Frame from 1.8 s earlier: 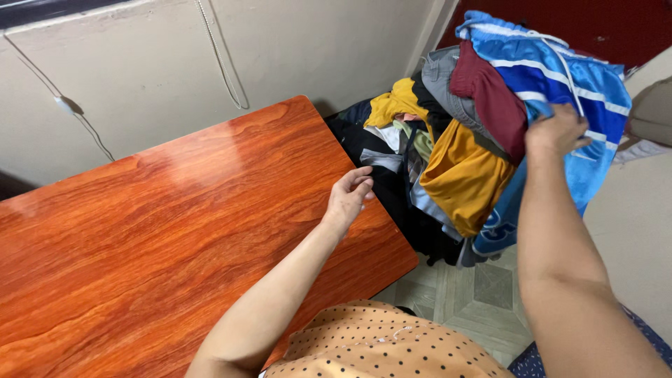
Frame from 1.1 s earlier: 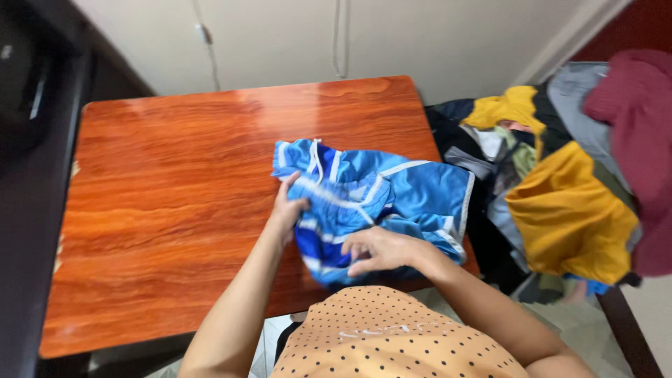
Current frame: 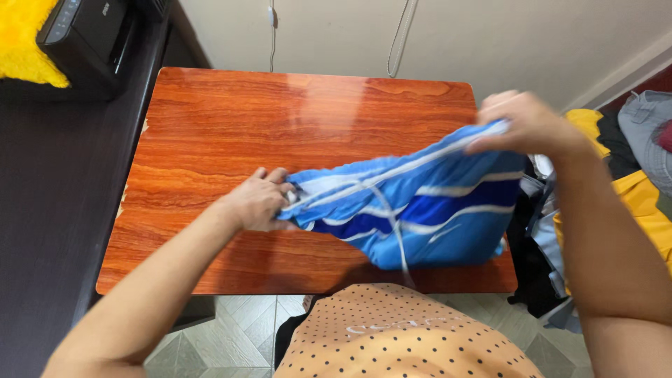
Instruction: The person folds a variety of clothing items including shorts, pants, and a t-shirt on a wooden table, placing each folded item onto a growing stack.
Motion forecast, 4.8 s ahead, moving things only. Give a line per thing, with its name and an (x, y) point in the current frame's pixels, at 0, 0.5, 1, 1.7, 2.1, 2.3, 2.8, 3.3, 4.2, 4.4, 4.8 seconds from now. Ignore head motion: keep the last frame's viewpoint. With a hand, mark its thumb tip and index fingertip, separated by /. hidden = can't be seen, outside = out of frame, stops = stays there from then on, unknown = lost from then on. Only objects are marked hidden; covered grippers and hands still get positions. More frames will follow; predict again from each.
blue striped basketball shorts: (425, 205) (350, 161) (353, 198) (343, 191) (378, 169) (387, 122) (388, 137) (404, 8) (363, 159) (362, 160) (362, 165)
left hand: (290, 233)/(285, 212) (208, 141)/(189, 120) (188, 200)/(196, 200) (382, 159)/(378, 158) (345, 161)/(351, 131) (347, 107)/(355, 86) (336, 35)/(348, 33) outside (329, 177)/(321, 165) (326, 191)/(316, 161) (312, 220)/(327, 201)
right hand: (471, 154)/(483, 141) (501, 151)/(524, 129) (514, 149)/(520, 140) (381, 159)/(396, 132) (451, 133)/(471, 114) (472, 85)/(490, 46) (482, 43)/(474, 30) outside (434, 171)/(429, 168) (423, 189)/(430, 166) (443, 213)/(437, 206)

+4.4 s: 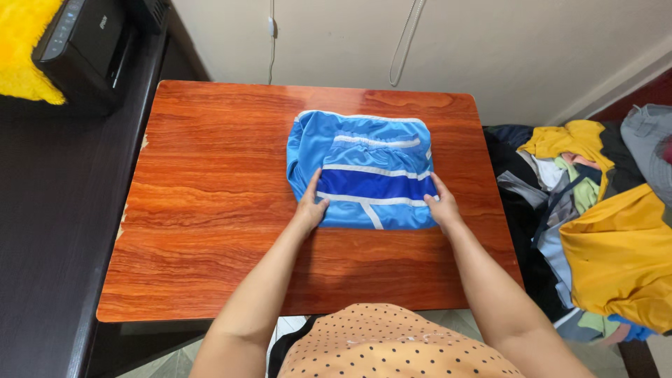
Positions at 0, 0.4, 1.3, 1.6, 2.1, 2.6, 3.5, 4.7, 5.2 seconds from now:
blue striped basketball shorts: (363, 170) (365, 177) (360, 227) (362, 201) (358, 211) (355, 209) (182, 271) (42, 303) (50, 286)
left hand: (327, 201)/(317, 170) (314, 231)/(329, 212) (316, 283)/(325, 258) (321, 187)/(325, 189) (337, 209)/(319, 177) (334, 207)/(289, 186) (152, 306)/(111, 310) (101, 272)/(79, 245) (155, 233)/(120, 212)
right hand: (424, 198)/(431, 175) (446, 225)/(440, 217) (454, 267)/(447, 257) (415, 191)/(411, 195) (397, 197)/(422, 174) (407, 206)/(444, 194) (222, 219)/(237, 202) (175, 232)/(179, 217) (235, 211)/(238, 199)

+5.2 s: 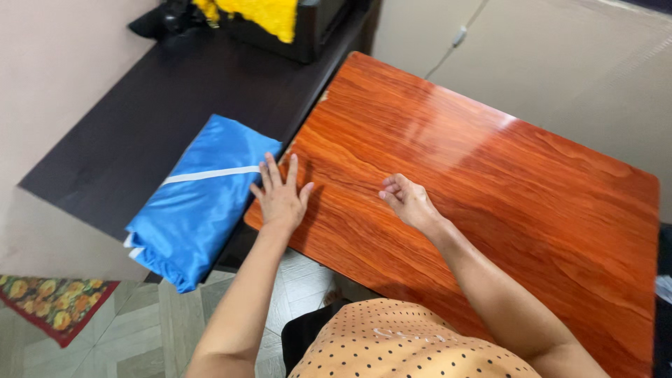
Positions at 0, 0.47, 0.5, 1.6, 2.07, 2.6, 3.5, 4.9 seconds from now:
maroon basketball shorts: outside outside outside outside outside outside (669, 261) outside
left hand: (311, 183)/(293, 155) (463, 228)/(456, 199) (473, 234)/(467, 207) outside (599, 279)/(619, 263) (666, 148)/(649, 123) (558, 224)/(544, 196) outside
right hand: (382, 194)/(386, 184) (503, 247)/(506, 240) (514, 252)/(517, 245) outside (633, 290)/(657, 247) outside outside outside

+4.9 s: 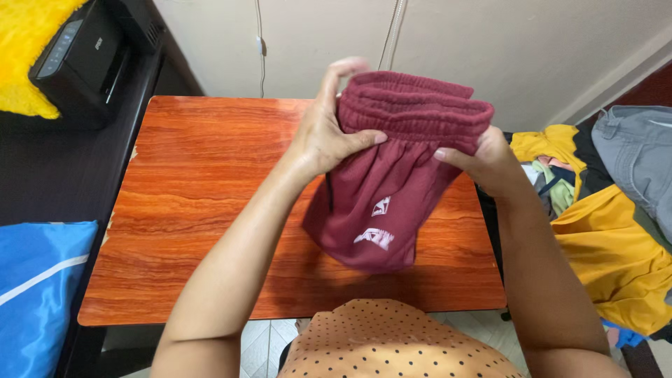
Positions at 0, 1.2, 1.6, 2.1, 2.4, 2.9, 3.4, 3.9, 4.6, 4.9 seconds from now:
maroon basketball shorts: (388, 168) (367, 222) (358, 196) (354, 198) (341, 211) (122, 286) outside outside outside outside
left hand: (383, 144)/(366, 88) (331, 295)/(353, 287) (327, 199)/(327, 200) (327, 205)/(281, 197) (318, 224)/(291, 199) (165, 289)/(155, 267) outside (17, 341)/outside (287, 233)/(274, 204) (396, 227)/(397, 197)
right hand: (436, 152)/(436, 118) (422, 284)/(407, 275) (406, 192)/(415, 194) (397, 210)/(424, 213) (388, 215)/(409, 197) (250, 222)/(237, 224) (17, 219)/outside (166, 215)/(156, 208) (342, 222)/(339, 214) (460, 213)/(462, 205)

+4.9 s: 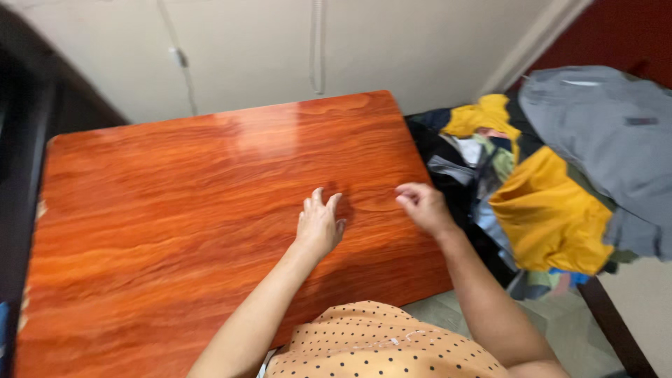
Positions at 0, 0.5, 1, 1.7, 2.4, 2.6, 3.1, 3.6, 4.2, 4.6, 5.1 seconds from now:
gray cargo shorts: (609, 142) (612, 141) (511, 193) (342, 254) (244, 220) (243, 224) (266, 216) (294, 189) (337, 137) (370, 124) (343, 139)
left hand: (341, 224)/(337, 193) (380, 218)/(377, 192) (345, 172)/(360, 183) (297, 252)/(293, 231) (40, 145)/(46, 148) (79, 167)/(69, 169) (131, 134)/(128, 156) (248, 149)/(252, 143) (198, 156)/(248, 134) (240, 175)/(180, 125) (254, 140)/(248, 137)
right hand: (400, 197)/(401, 189) (581, 173)/(600, 147) (352, 238)/(345, 212) (322, 215)/(326, 209) (414, 122)/(399, 110) (399, 116)/(408, 98) (382, 95)/(392, 98) (357, 98)/(363, 72) (436, 52)/(406, 22) (493, 58)/(492, 28) (463, 0)/outside

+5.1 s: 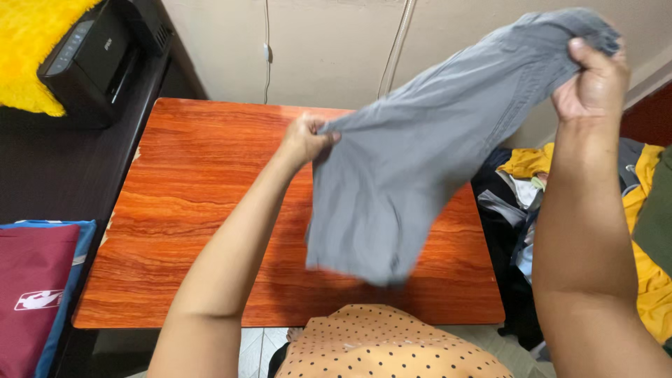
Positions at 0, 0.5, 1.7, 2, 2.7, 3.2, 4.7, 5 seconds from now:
gray cargo shorts: (430, 147) (392, 199) (358, 207) (354, 218) (355, 218) (351, 217) (1, 286) outside
left hand: (340, 135)/(335, 132) (304, 193)/(321, 188) (331, 244)/(338, 233) (340, 287)/(329, 248) (315, 207)/(319, 208) (300, 208)/(268, 205) outside (6, 261)/outside
right hand: (576, 43)/(594, 14) (483, 265)/(479, 269) (420, 230)/(413, 224) (404, 283)/(405, 246) (393, 209)/(393, 216) (393, 220)/(417, 223) (87, 220)/(78, 202) (126, 226)/(124, 205)

